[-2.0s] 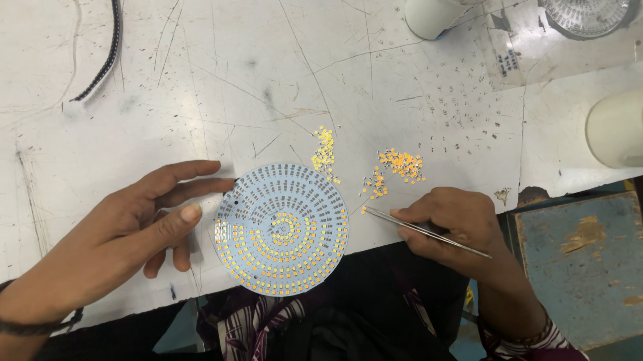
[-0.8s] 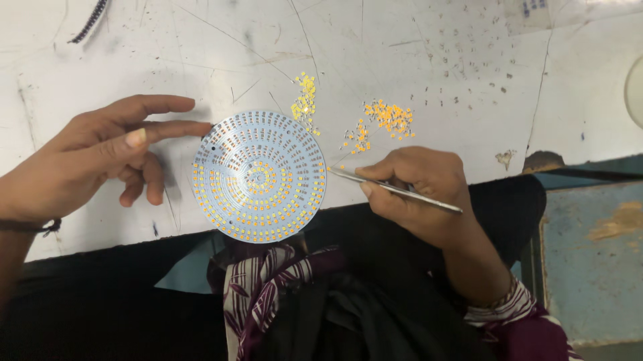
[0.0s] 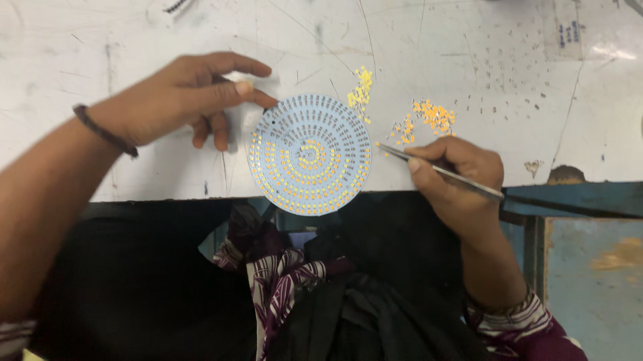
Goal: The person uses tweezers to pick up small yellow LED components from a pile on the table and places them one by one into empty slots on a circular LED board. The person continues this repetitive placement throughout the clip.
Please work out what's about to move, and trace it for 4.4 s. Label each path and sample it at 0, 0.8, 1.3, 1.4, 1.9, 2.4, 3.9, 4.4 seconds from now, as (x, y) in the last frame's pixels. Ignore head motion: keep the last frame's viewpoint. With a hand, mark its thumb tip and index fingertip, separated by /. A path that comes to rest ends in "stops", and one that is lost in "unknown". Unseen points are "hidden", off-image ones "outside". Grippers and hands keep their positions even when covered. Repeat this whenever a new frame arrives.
metal tweezers: (440, 170) (403, 213) (400, 217) (399, 217) (451, 195) (450, 195) (456, 175) (417, 189)
small yellow LED chip: (378, 144) (346, 177) hidden hidden hidden hidden hidden hidden
right hand: (412, 162)/(413, 154) (378, 200)/(385, 188) (376, 207)/(379, 193) (375, 207)/(379, 193) (427, 183)/(432, 169) (427, 187)/(429, 168) (431, 166)/(437, 148) (394, 192)/(391, 174)

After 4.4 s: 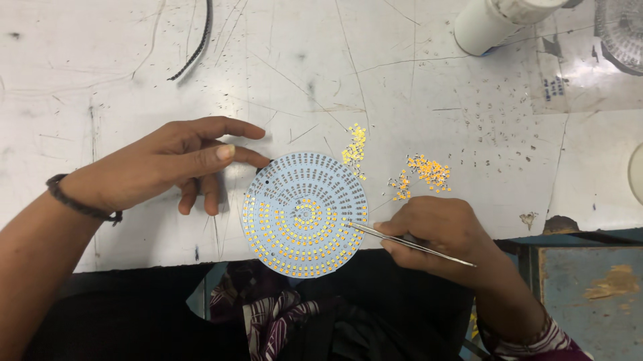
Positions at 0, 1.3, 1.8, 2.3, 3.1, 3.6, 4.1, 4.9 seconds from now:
metal tweezers: (411, 244) (463, 230) (447, 236) (415, 237) (475, 198) (424, 220) (387, 235) (388, 249)
circular LED board: (304, 215) (304, 215) (304, 215) (304, 215) (304, 215) (308, 211) (292, 216) (289, 219)
small yellow LED chip: hidden (404, 194) (380, 210) (350, 220) hidden hidden hidden hidden
left hand: (232, 149)/(264, 132) (236, 144)/(261, 129) (231, 151)/(262, 132) (234, 148)/(262, 132) (242, 139)/(258, 129) (243, 158)/(266, 127) (256, 162)/(271, 128) (250, 166)/(268, 128)
right hand: (389, 247)/(385, 229) (436, 222)/(438, 204) (419, 234)/(416, 218) (391, 240)/(385, 224) (450, 192)/(451, 177) (401, 226)/(393, 213) (364, 241)/(359, 225) (366, 248)/(362, 231)

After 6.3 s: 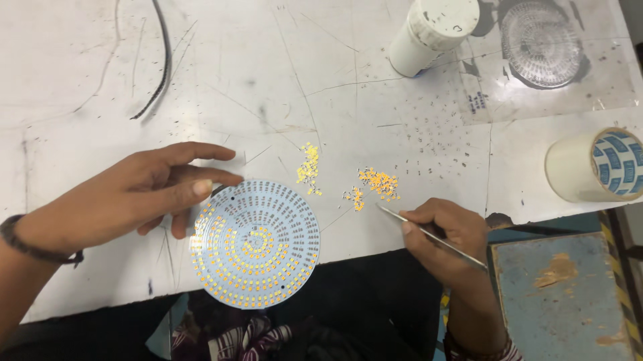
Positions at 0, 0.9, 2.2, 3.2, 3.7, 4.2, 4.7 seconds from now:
metal tweezers: (432, 237) (414, 251) (429, 231) (424, 233) (381, 246) (415, 241) (427, 227)
small yellow LED chip: hidden hidden hidden (364, 214) (319, 243) hidden hidden
left hand: (210, 186)/(229, 155) (203, 180)/(227, 151) (219, 180)/(235, 150) (222, 177)/(229, 150) (210, 180)/(232, 154) (209, 182)/(233, 153) (220, 174)/(234, 152)
right hand: (405, 224)/(404, 216) (386, 246)/(384, 235) (405, 229)/(404, 215) (401, 234)/(400, 221) (357, 254)/(353, 240) (385, 241)/(383, 226) (404, 225)/(404, 210)

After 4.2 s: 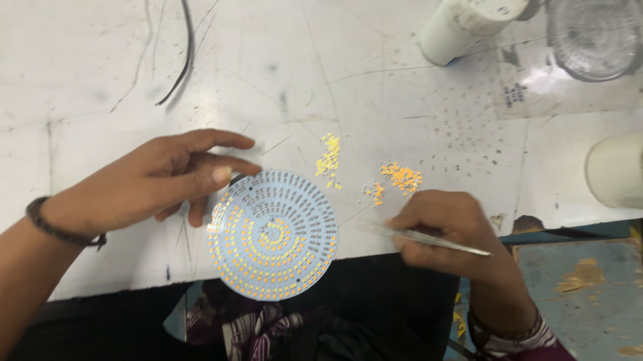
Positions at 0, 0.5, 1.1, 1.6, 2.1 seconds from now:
metal tweezers: (432, 240) (446, 225) (429, 240) (399, 241) (450, 232)
small yellow LED chip: hidden (385, 199) (363, 224) (335, 233) hidden
left hand: (223, 175)/(248, 145) (235, 166)/(249, 143) (228, 171)/(251, 144) (227, 173)/(250, 145) (236, 170)/(253, 144)
right hand: (401, 239)/(399, 224) (421, 223)/(422, 207) (402, 243)/(401, 229) (372, 248)/(369, 234) (421, 227)/(422, 215)

